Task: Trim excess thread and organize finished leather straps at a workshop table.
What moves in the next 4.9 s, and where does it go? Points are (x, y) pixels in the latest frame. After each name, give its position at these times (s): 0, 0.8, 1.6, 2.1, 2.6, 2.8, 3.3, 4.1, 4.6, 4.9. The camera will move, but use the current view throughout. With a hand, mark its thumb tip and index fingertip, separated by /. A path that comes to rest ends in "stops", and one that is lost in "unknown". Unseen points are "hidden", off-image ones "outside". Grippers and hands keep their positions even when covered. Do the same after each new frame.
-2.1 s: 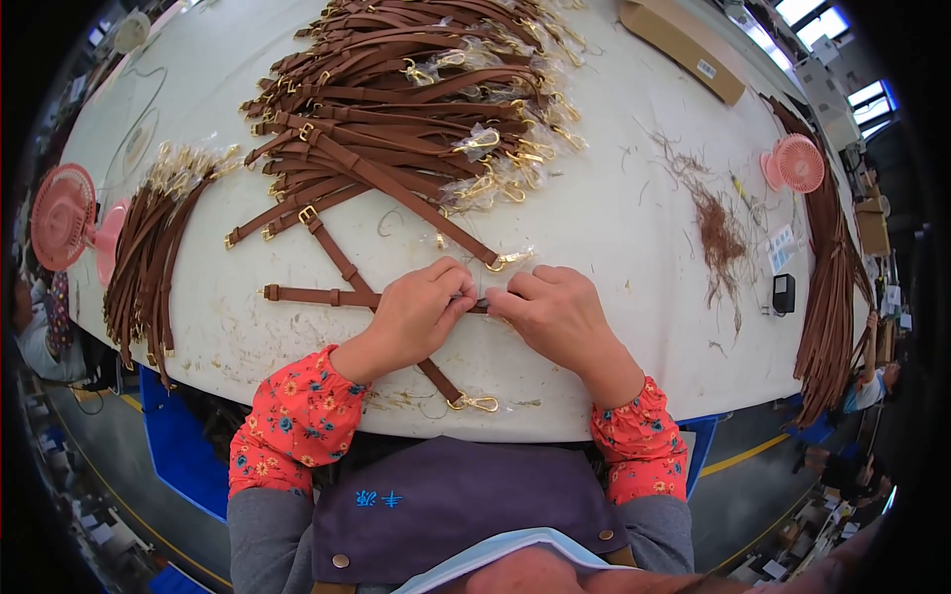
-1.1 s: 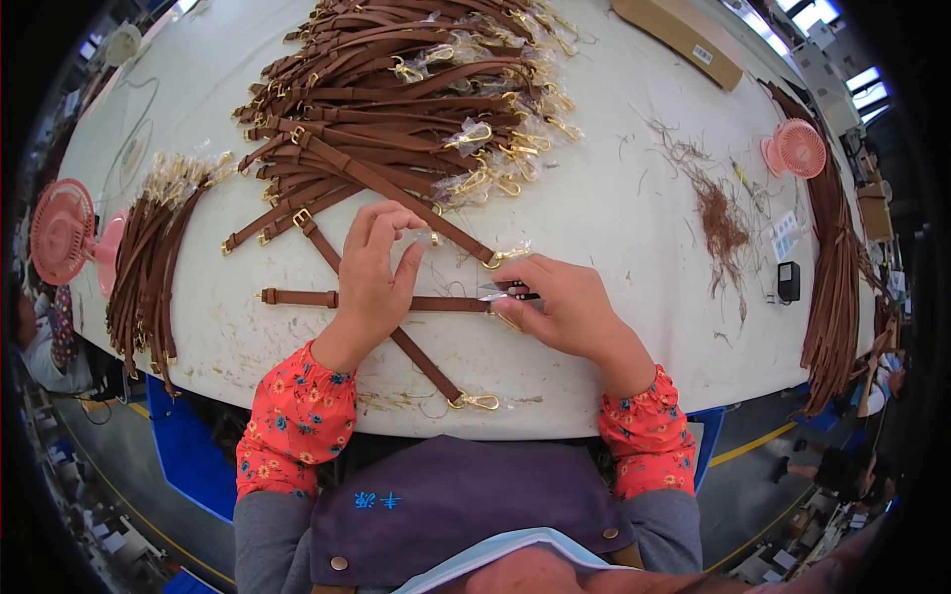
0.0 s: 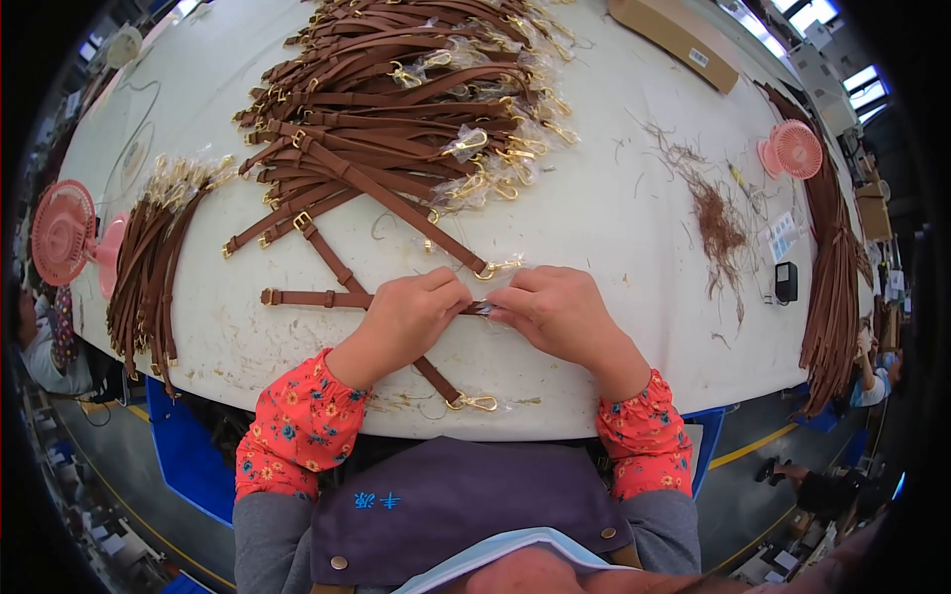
black thread snips: (486, 307) (482, 307) (483, 308) (475, 307) (479, 308) (515, 288) (511, 295) (520, 309) (488, 291) (487, 292)
brown leather strap with gold clasp: (379, 301) (379, 303) (380, 302) (378, 302) (385, 303) (387, 303) (388, 349) stops
brown leather strap with gold clasp: (391, 200) (391, 200) (391, 200) (391, 200) (391, 200) (391, 200) (385, 209) (379, 263) stops
left hand: (459, 306)/(465, 299) (463, 302)/(464, 297) (449, 295)/(464, 270) (453, 306)/(457, 301) (420, 264)/(422, 248) (413, 268)/(420, 246) (439, 268)/(458, 243) (461, 288)/(473, 277) (468, 289)/(467, 284) (470, 288)/(467, 283)
right hand: (496, 314)/(503, 305) (494, 310)/(505, 305) (495, 310)/(501, 303) (488, 310)/(502, 308) (489, 312)/(496, 303) (490, 306)/(495, 266) (516, 292)/(502, 275) (515, 313)/(504, 296) (501, 294)/(506, 288) (497, 291)/(510, 288)

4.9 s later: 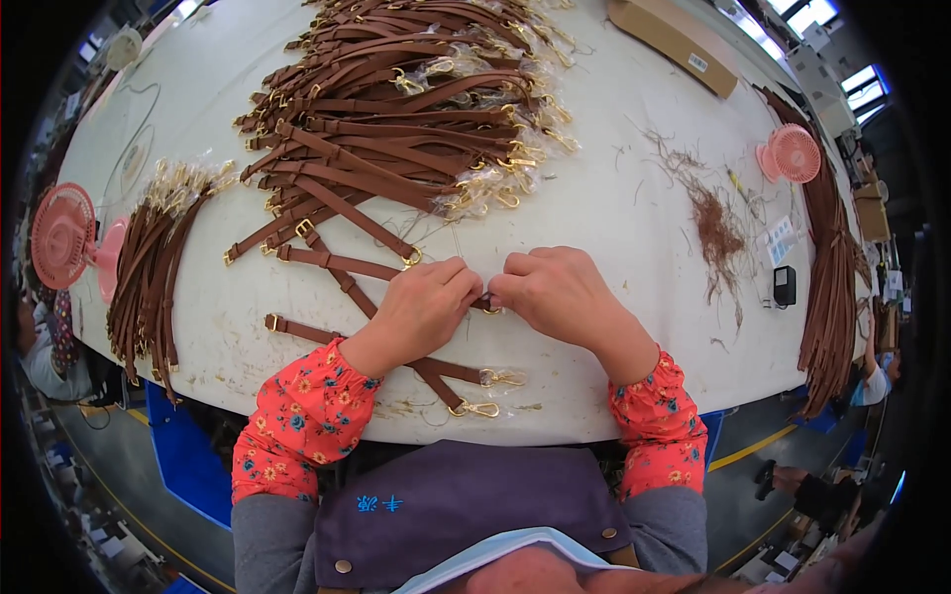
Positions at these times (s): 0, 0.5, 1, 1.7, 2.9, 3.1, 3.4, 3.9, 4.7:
black thread snips: (489, 298) (487, 297) (486, 296) hidden (510, 296) (493, 296) (487, 295) (498, 297) (482, 297)
brown leather strap with gold clasp: (383, 272) (382, 272) (382, 272) (384, 272) (376, 302) stops
left hand: (472, 295)/(469, 290) (471, 290)/(468, 287) (460, 294)/(472, 284) (461, 292)/(462, 286) (459, 307)/(473, 287) (459, 305)/(465, 288) (454, 307)/(461, 275) (466, 313)/(472, 290) (461, 300)/(460, 293)

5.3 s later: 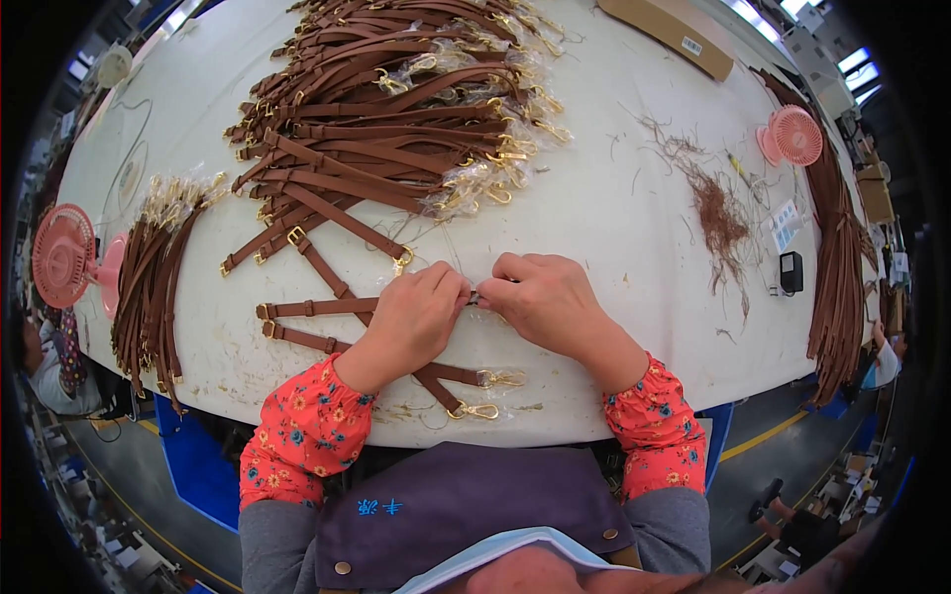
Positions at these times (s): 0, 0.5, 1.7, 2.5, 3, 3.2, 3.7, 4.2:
black thread snips: (477, 297) (508, 293) (479, 295) (512, 286) (533, 301) (533, 304) (519, 295) (527, 274)
brown leather strap with gold clasp: (371, 304) (376, 304) (371, 304) (387, 341) stops
brown leather strap with gold clasp: (340, 217) (340, 217) (340, 217) (377, 259) (395, 288) (389, 283) (378, 289) (375, 288)
brown leather strap with gold clasp: hidden hidden hidden (364, 232) (364, 232) (365, 261) stops
left hand: (457, 299)/(457, 293) (385, 233)/(391, 210) (447, 295)/(447, 289) (454, 302)/(463, 282) (407, 253)/(385, 263) (381, 242)/(371, 241) (474, 312)/(479, 293) (459, 292)/(467, 258)
right hand: (485, 302)/(502, 298) (489, 306)/(494, 268) (486, 301)/(491, 291) (496, 301)/(490, 257) (508, 312)/(503, 290) (506, 311)/(500, 297) (510, 306)/(505, 287) (516, 289)/(521, 266)

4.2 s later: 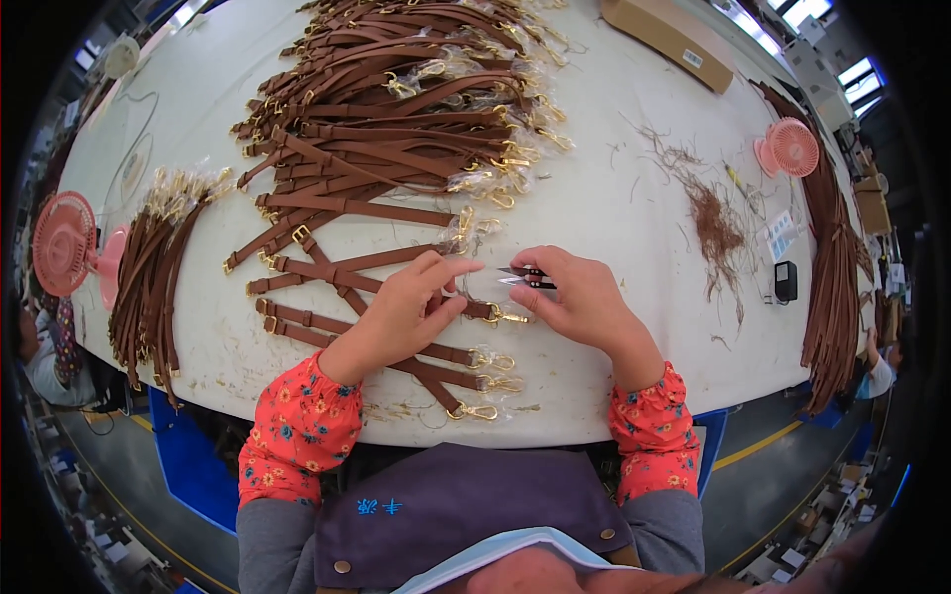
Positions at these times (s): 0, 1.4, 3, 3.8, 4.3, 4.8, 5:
black thread snips: (526, 278) hidden (502, 314) (484, 308) (480, 307) (517, 330) (506, 328)
left hand: (459, 294)/(468, 261) (434, 283)/(431, 279) (421, 271)/(430, 244) (466, 307)/(465, 301) (465, 300)/(462, 294) (457, 318)/(456, 306) (450, 309)/(445, 298)
right hand: (514, 292)/(519, 270) (465, 298)/(466, 295) (496, 332)/(491, 301) (490, 312)/(502, 305) (492, 311)/(503, 308) (516, 331)/(504, 306) (513, 329)/(497, 311)

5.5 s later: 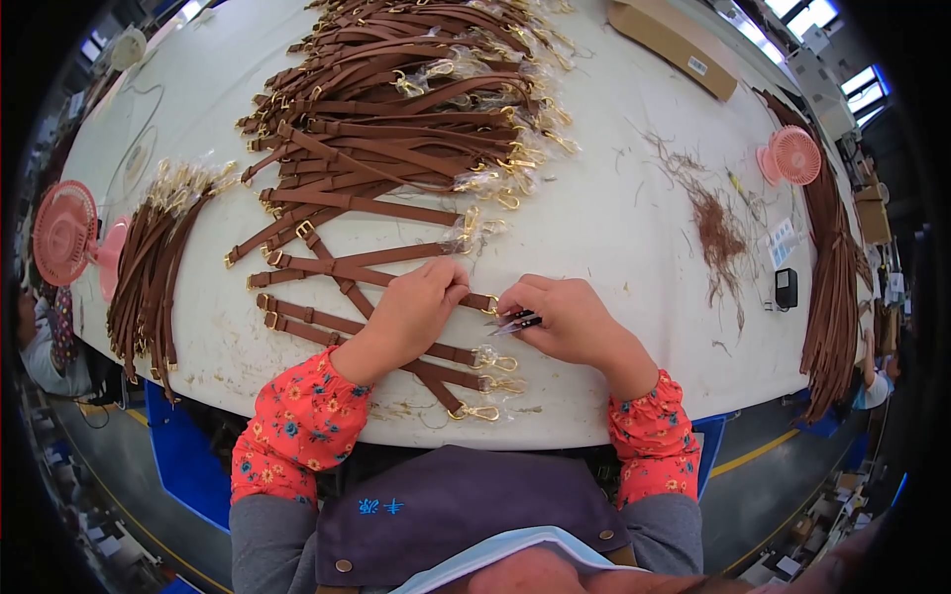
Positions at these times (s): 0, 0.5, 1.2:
black thread snips: (517, 322) (503, 306) (480, 306)
left hand: (462, 293)/(472, 278) (462, 315)/(479, 296) unknown
right hand: (518, 327)/(505, 309) (501, 314)/(507, 301) (493, 311)/(505, 310)

